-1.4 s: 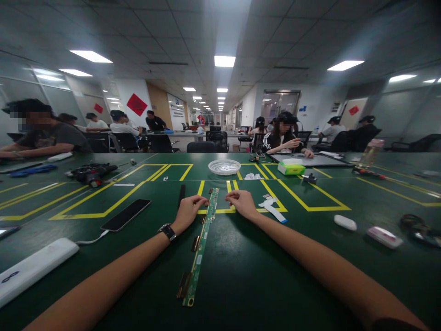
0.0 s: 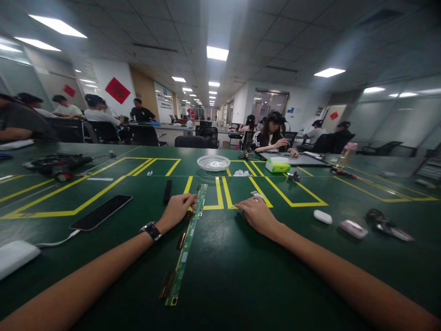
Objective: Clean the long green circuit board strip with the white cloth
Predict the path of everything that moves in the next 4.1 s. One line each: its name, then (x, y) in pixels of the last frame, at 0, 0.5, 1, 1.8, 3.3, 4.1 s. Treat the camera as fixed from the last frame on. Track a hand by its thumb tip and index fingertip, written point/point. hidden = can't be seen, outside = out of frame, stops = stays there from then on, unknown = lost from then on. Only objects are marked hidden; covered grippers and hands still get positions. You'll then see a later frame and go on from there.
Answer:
left hand: (197, 195)/(195, 208) (198, 197)/(196, 210) (204, 205)/(209, 201) (223, 223)/(228, 206) (189, 208)/(194, 202) (190, 210)/(194, 201)
right hand: (244, 210)/(235, 208) (238, 221)/(236, 216) (231, 224)/(231, 209) (222, 226)/(224, 205) (217, 221)/(216, 203) (283, 268)/(264, 237)

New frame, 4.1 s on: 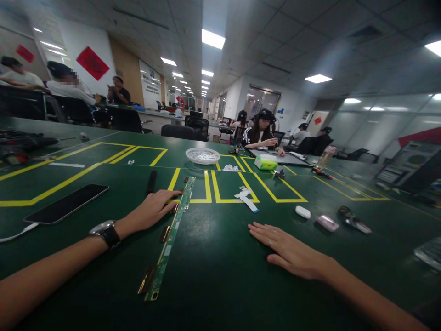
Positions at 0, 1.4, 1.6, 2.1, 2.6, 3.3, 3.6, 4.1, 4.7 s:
right hand: (267, 259)/(251, 231) (251, 230)/(244, 223) (249, 225)/(248, 220) (242, 218)/(242, 219) (223, 217)/(219, 219) (227, 219)/(224, 220) (231, 223)/(222, 218) (219, 246)/(219, 215) (201, 190)/(209, 181)

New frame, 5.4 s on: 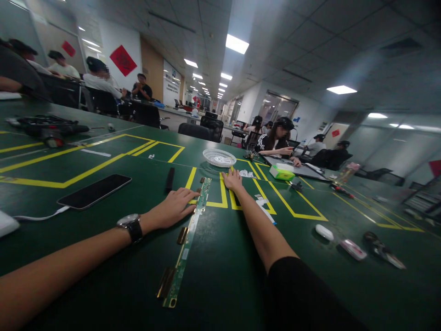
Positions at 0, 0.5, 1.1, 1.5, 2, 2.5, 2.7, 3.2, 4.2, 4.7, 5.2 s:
right hand: (223, 172)/(231, 170) (218, 180)/(225, 175) (226, 245)/(226, 219) (247, 292)/(239, 243) (286, 212)/(253, 201) (276, 206)/(254, 192) (266, 207)/(245, 194) (218, 216)/(220, 194) (222, 238)/(225, 213) (248, 253)/(247, 248) (254, 268)/(253, 268)

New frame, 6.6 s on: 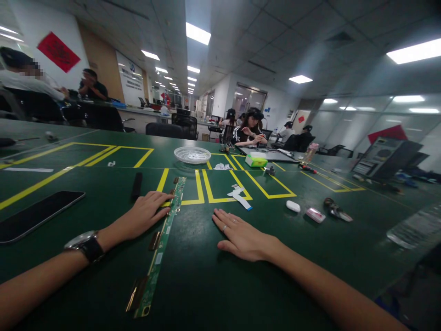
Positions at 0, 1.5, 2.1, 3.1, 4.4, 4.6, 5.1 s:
left hand: (170, 208)/(175, 197) (170, 207)/(175, 196) (169, 208)/(175, 197) (195, 207)/(200, 193) (235, 248)/(252, 230) (240, 239)/(255, 225) (250, 242)/(257, 245)
right hand: (217, 245)/(213, 216) (190, 194)/(193, 181) (216, 240)/(208, 215) (237, 197)/(221, 198) (263, 185)/(238, 184) (265, 186)/(240, 183) (267, 189)/(235, 186)

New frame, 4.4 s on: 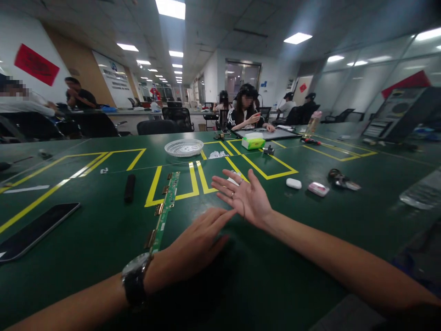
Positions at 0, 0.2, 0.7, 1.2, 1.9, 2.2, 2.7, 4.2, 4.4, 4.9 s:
left hand: (225, 237)/(241, 217) (230, 227)/(244, 211) (239, 229)/(247, 232) (62, 272)/(89, 265) outside/(37, 282) outside/(33, 284) (84, 264)/(91, 234) (108, 165)/(107, 160) (94, 166)/(100, 162) (92, 213)/(91, 215)
right hand: (250, 168)/(224, 171) (252, 168)/(226, 170) (252, 172)/(220, 173) (229, 188)/(210, 187) (217, 223)/(203, 216) (210, 234)/(196, 226) (203, 249)/(185, 238) (205, 275)/(184, 252) (204, 275)/(184, 254) (202, 283)/(182, 258)

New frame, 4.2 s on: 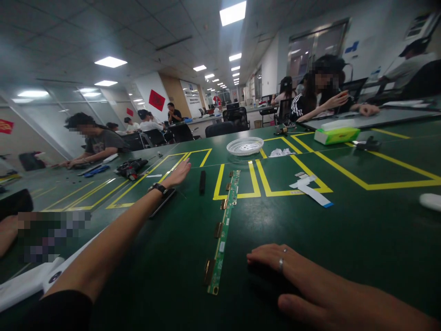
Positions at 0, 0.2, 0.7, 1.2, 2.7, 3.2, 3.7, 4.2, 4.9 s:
left hand: (190, 163)/(189, 159) (183, 164)/(186, 161) (181, 199)/(181, 200) (192, 196)/(195, 198) (205, 197)/(200, 186) (194, 231)/(193, 207) (182, 250)/(186, 219) (157, 265)/(166, 230) (176, 248)/(184, 220)
right hand: (283, 304)/(253, 261) (282, 304)/(253, 263) (278, 311)/(250, 266) (278, 313)/(249, 272) (280, 319)/(249, 280) (280, 328)/(250, 288) (282, 326)/(250, 287) (282, 323)/(250, 287) (285, 322)/(250, 286)

